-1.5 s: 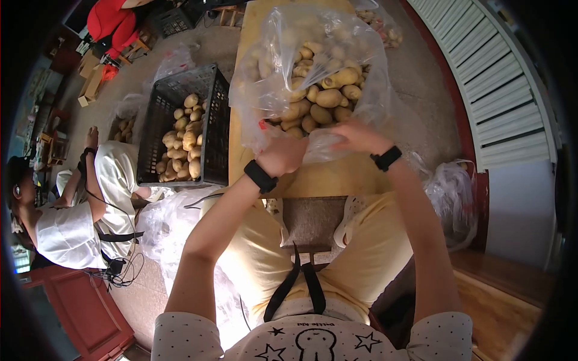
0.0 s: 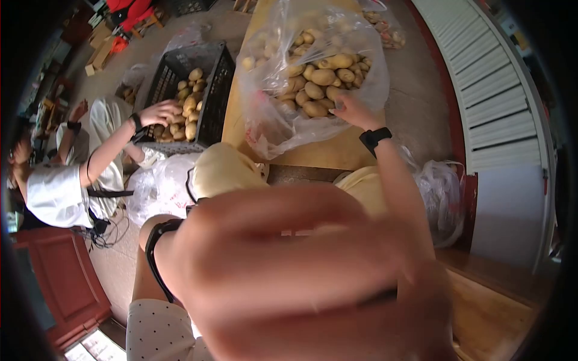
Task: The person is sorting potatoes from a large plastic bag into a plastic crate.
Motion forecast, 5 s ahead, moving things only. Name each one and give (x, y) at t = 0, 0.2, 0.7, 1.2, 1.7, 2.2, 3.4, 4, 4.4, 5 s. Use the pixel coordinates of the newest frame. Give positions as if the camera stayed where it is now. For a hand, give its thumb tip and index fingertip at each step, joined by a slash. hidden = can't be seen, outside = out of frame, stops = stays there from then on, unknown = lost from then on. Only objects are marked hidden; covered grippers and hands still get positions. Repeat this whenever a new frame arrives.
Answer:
large clear plastic bag of potatoes: (312, 77) (312, 77) (312, 77) (304, 70) (299, 69) (299, 69) (308, 71) (304, 67) (305, 62) (302, 67)
oval tan potato: hidden hidden hidden (335, 93) (303, 99) (262, 72) hidden hidden hidden hidden
smooth oval potato: (323, 77) (323, 77) (323, 77) (323, 77) (323, 77) (323, 77) (323, 77) (323, 77) (321, 73) (293, 80)
left hand: (372, 294)/(404, 292) (384, 316)/(414, 321) (365, 175)/(402, 169) (273, 75)/(279, 66) (294, 114)/(305, 79) (264, 85)/(257, 66) (289, 110)/(291, 107) (289, 96)/(291, 91) (290, 85)/(291, 75) (294, 94)/(298, 77)
right hand: (332, 114)/(338, 100) (323, 115)/(330, 104) (318, 113)/(330, 106) (309, 115)/(325, 108) (307, 90)/(320, 109) (313, 83)/(311, 105) (314, 115)/(320, 113) (309, 83)/(337, 73) (309, 78)/(334, 76) (307, 72)/(296, 110)

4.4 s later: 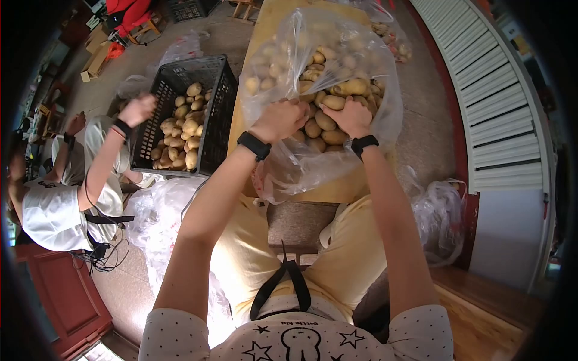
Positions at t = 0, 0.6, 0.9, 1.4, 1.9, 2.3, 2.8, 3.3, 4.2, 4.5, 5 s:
smooth oval potato: (334, 102) (310, 124) (206, 104) hidden hidden hidden hidden hidden hidden hidden hidden
knobby two-lobed potato: (350, 88) (350, 88) (350, 88) (350, 88) (350, 88) (350, 88) (350, 88) (350, 88) (344, 91) (324, 89) (239, 68)
left hand: (304, 121)/(304, 108) (313, 144)/(315, 119) (223, 108)/(200, 111) (186, 144)/(183, 138) (281, 81)/(301, 74) (294, 54)/(305, 35) (264, 62)/(283, 49) (292, 77)/(291, 66) (290, 90)/(282, 78) (312, 93)/(313, 84) (244, 66)/(242, 68)
right hand: (321, 109)/(348, 105) (327, 115)/(312, 155) (321, 139)/(325, 147) (351, 140)/(355, 142) (344, 101)/(334, 93) (355, 59)/(358, 42) (368, 67)/(371, 68) (349, 89)/(354, 70) (349, 94)/(353, 100) (338, 86)/(321, 101) (325, 80)/(304, 108)

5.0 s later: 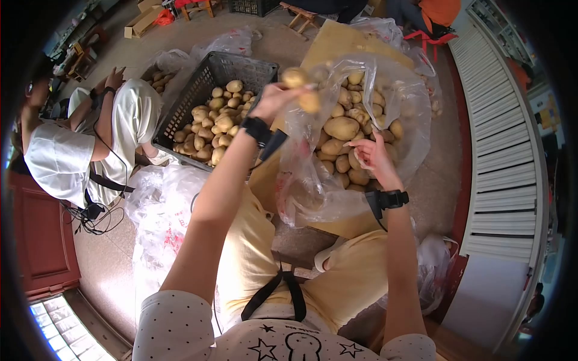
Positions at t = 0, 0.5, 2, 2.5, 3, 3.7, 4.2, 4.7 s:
very large oblong potato: (341, 128) (341, 128) (355, 127) (336, 120) (204, 112) (207, 123) (209, 130) (209, 130)
left hand: (308, 89)/(302, 89) (207, 132)/(205, 128) (358, 113)/(346, 116) (327, 99)/(321, 108) (216, 118)/(192, 114) (222, 118)/(218, 108) (344, 130)/(323, 134) (356, 173)/(368, 140)
right hand: (374, 128)/(347, 146) (366, 138)/(352, 151) (354, 149)/(377, 122) (356, 155)/(384, 126) (367, 159)/(379, 132) (373, 163)/(377, 155) (347, 163)/(364, 162) (377, 141)/(362, 159)

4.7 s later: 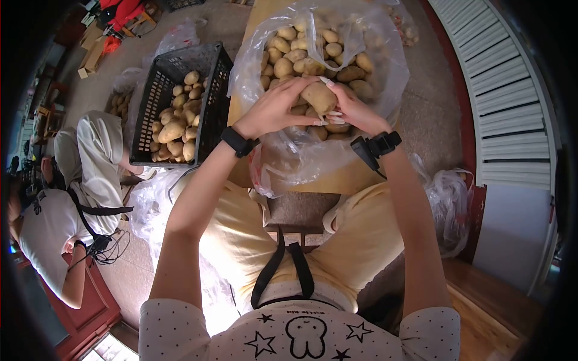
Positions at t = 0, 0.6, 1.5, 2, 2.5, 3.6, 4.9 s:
oblong brown potato: (319, 97) (215, 75) hidden hidden hidden hidden hidden
long brown potato: (298, 96) (298, 96) (298, 96) (299, 95) (300, 94) (290, 112) hidden
left hand: (315, 119)/(317, 78) (222, 82)/(205, 80) (147, 99)/(158, 98) (309, 100)/(294, 85) (304, 101)/(288, 86) (291, 130)/(289, 100) (174, 82)/(171, 82)
right hand: (331, 76)/(320, 102) (325, 87)/(320, 117) (320, 99)/(324, 117) (326, 120)/(331, 118) (333, 117)/(336, 112) (302, 109)/(302, 126) (323, 117)/(327, 113)

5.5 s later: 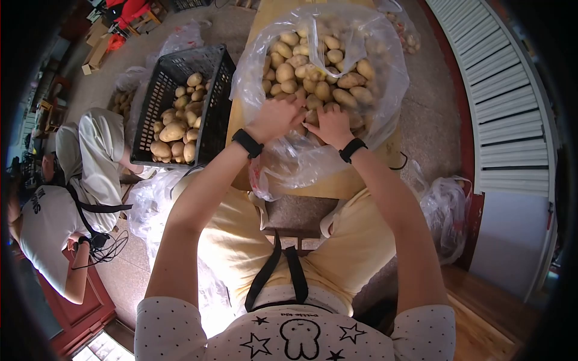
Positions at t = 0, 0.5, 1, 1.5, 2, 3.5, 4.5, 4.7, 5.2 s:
plump tan potato: hidden hidden hidden hidden hidden (325, 127) (300, 111) (269, 89) hidden
left hand: (306, 116)/(299, 106) (290, 106)/(286, 96) (289, 107)/(284, 97) (287, 105)/(282, 98) (286, 99)/(282, 95) (283, 110)/(289, 100) (298, 126)/(301, 99) (270, 103)/(267, 81) (162, 125)/(177, 125)
right hand: (307, 126)/(323, 113) (317, 115)/(332, 109) (317, 119)/(328, 107) (305, 130)/(322, 116) (317, 118)/(327, 115) (304, 121)/(325, 129) (308, 100)/(311, 121) (307, 94)/(306, 125) (314, 96)/(312, 117)

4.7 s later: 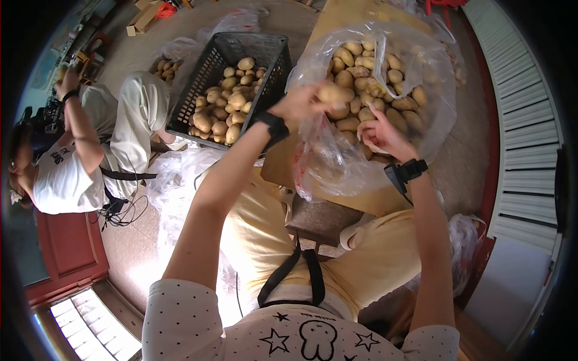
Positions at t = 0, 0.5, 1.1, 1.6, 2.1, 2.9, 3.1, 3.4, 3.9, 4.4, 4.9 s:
large clear plastic bag of potatoes: (370, 106) (370, 106) (370, 106) (375, 113) (385, 116) (387, 118) (389, 115) (384, 112) stops
large yellowish potato: hidden hidden hidden hidden hidden hidden hidden hidden (434, 126) (437, 131) (411, 141)
left hand: (334, 108)/(333, 86) (207, 101)/(222, 105) (343, 101)/(335, 101) (363, 156)/(368, 142) (365, 199)/(381, 192) (368, 196)/(386, 187) (376, 191)/(392, 180) (382, 187)/(397, 175) (381, 180)/(395, 168) (388, 163)/(399, 151) (400, 165)/(409, 119)
right hand: (371, 109)/(363, 138) (377, 112)/(368, 132) (387, 138)/(398, 134) (425, 171)/(429, 162) (447, 171)/(449, 168) (444, 163)/(460, 150) (450, 142)/(459, 139) (434, 130)/(445, 132) (430, 123)/(441, 128) (431, 127)/(443, 134) (418, 128)/(410, 143)

